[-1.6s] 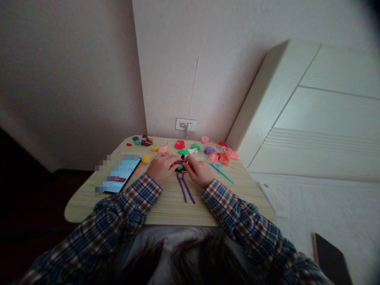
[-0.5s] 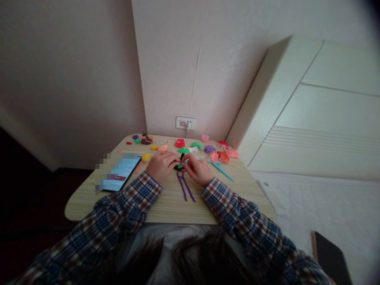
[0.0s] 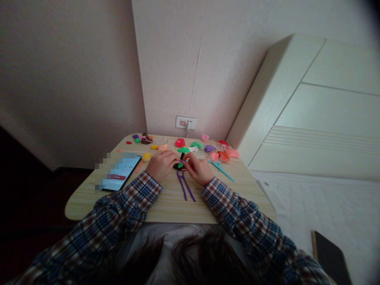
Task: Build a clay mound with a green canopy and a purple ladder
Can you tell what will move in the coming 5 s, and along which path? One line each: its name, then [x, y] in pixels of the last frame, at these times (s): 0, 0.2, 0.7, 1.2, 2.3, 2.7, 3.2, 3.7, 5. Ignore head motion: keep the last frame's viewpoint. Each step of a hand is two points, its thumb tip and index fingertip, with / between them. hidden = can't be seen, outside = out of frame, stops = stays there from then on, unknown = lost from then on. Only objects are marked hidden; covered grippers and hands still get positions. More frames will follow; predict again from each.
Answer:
left hand: [179, 160]/[180, 161] [179, 160]/[180, 161] [180, 160]/[181, 160] [180, 161]/[181, 160] [178, 167]/[177, 166] [178, 167]/[177, 168] [178, 167]/[177, 168] [178, 168]/[176, 169] [178, 169]/[176, 171]
right hand: [183, 163]/[183, 161] [183, 162]/[183, 161] [183, 162]/[183, 161] [183, 162]/[183, 160] [182, 166]/[182, 165] [182, 167]/[182, 167] [181, 168]/[182, 168] stops

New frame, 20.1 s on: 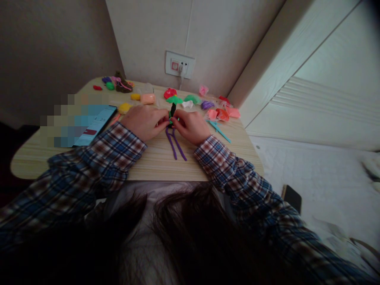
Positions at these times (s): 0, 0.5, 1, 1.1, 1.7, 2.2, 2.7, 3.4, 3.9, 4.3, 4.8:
left hand: [168, 121]/[163, 122] [170, 120]/[163, 122] [170, 119]/[165, 119] [170, 119]/[166, 120] [169, 119]/[165, 119] [169, 120]/[165, 118] [171, 121]/[170, 115] [171, 121]/[170, 116] [171, 121]/[166, 120] [172, 121]/[165, 120] [172, 122]/[170, 118]
right hand: [172, 119]/[174, 122] [174, 117]/[174, 118] [174, 114]/[175, 114] [175, 115]/[175, 114] [173, 119]/[171, 116] [172, 121]/[171, 119] stops

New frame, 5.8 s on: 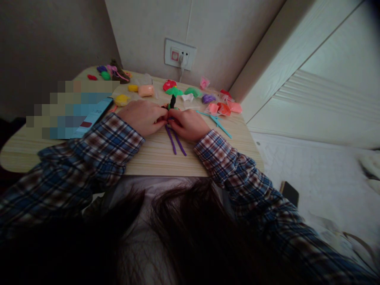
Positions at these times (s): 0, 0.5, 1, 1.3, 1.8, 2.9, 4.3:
small purple clay strip: [167, 120] [168, 116] [169, 113] [168, 111] hidden hidden hidden
left hand: [168, 121]/[162, 122] [170, 118]/[165, 117] [169, 117]/[160, 114] [170, 115]/[161, 113] [168, 114]/[161, 113] [165, 118]/[162, 117] [153, 89]/[147, 103]
right hand: [170, 122]/[168, 120] [171, 117]/[170, 117] [169, 113]/[171, 115] [169, 112]/[170, 115] [168, 111]/[170, 116] [166, 115]/[167, 120] unknown

